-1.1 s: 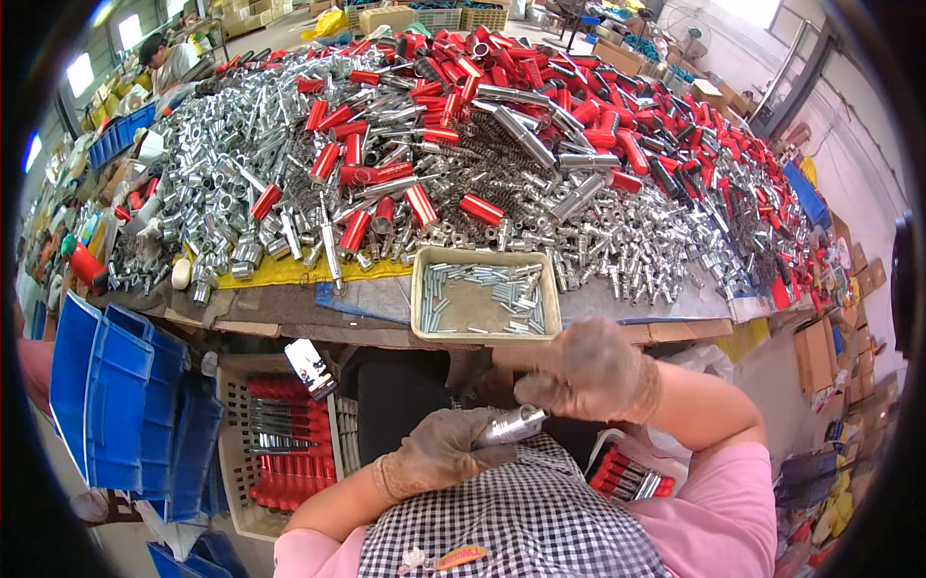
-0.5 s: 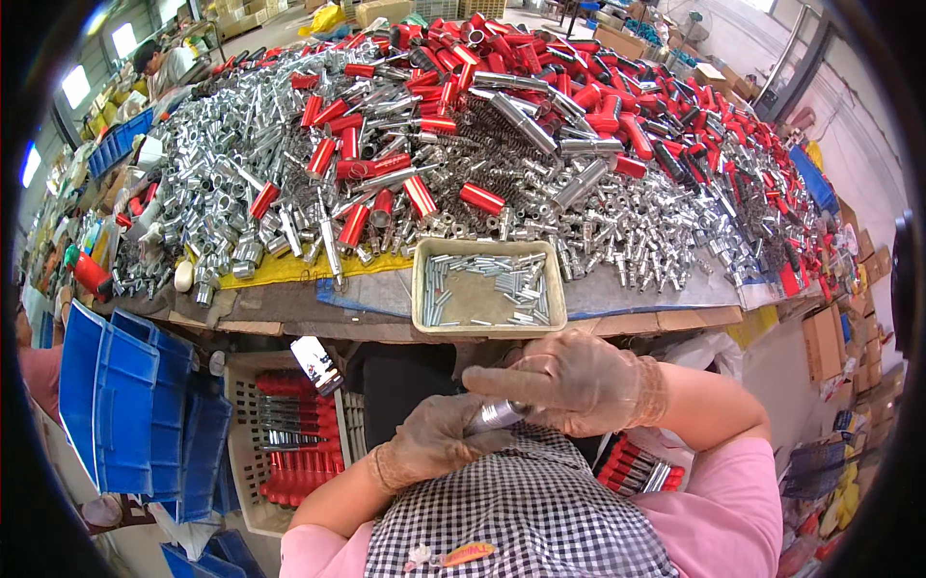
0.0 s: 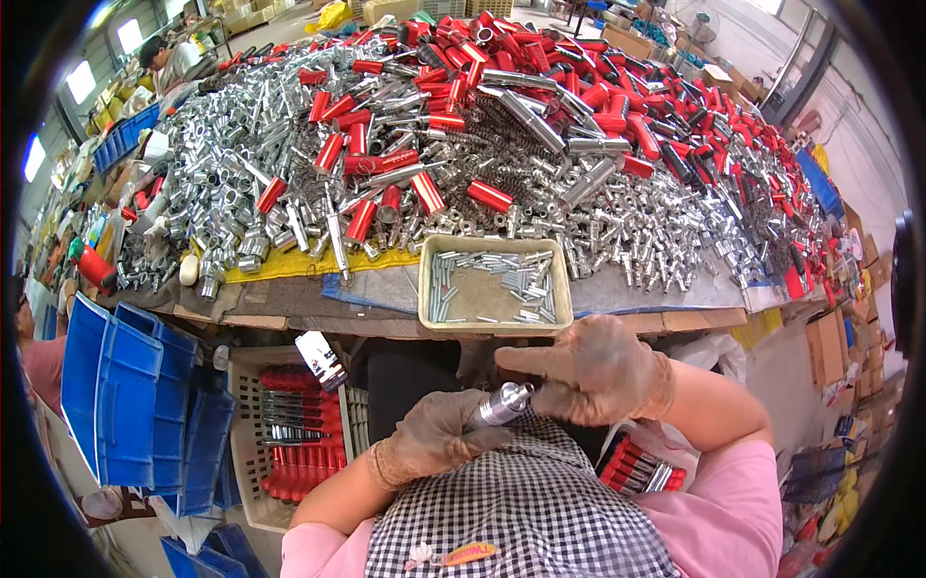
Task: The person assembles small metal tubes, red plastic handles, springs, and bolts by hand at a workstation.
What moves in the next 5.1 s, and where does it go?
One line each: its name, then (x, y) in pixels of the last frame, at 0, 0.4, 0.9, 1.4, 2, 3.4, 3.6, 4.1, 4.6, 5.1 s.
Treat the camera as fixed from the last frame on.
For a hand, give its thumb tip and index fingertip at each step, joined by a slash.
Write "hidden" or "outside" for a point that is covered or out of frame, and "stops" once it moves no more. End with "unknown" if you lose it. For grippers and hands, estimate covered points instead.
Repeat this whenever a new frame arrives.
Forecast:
metal tube tool with red handle: (495, 410) (502, 407) (502, 425) (478, 398) (527, 399) (526, 399) (534, 393) (547, 400) stops
left hand: (514, 440)/(510, 410) (515, 432)/(501, 405) (514, 444)/(527, 400) (382, 382)/(377, 378) (363, 401)/(334, 386) (358, 397)/(327, 383) (339, 384)/(316, 378) (543, 392)/(549, 392) (533, 412)/(539, 391) (533, 411)/(539, 394)
right hand: (530, 404)/(505, 356) (512, 424)/(547, 388) (535, 441)/(499, 405) (550, 441)/(535, 391) (544, 409)/(540, 404) (531, 403)/(529, 401) (536, 396)/(533, 394) stops

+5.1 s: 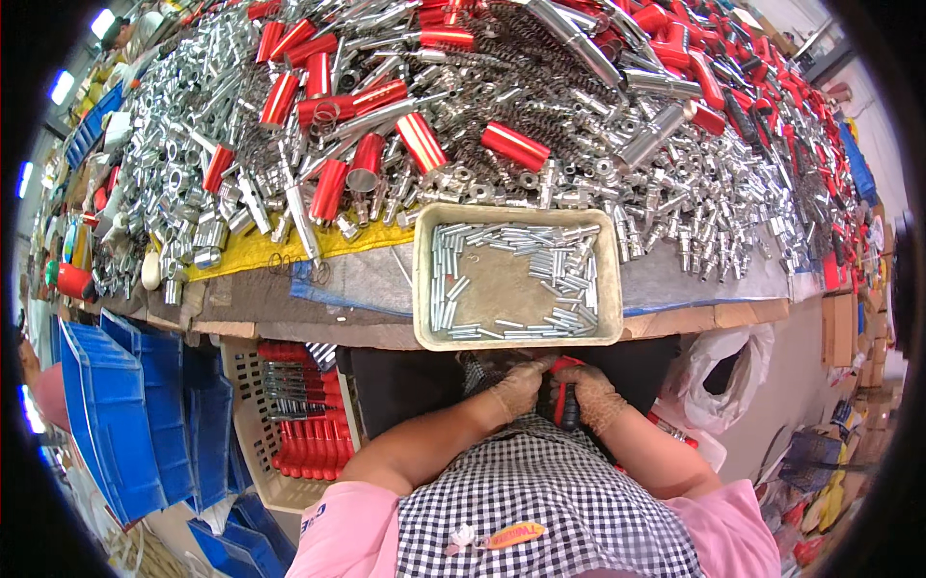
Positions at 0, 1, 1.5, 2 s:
left hand: (551, 383)/(559, 362) (551, 370)/(565, 360) (550, 361)/(556, 356) (495, 382)/(498, 368)
right hand: (559, 374)/(554, 375) (561, 372)/(555, 375) (551, 367)/(544, 370) (488, 338)/(484, 321)

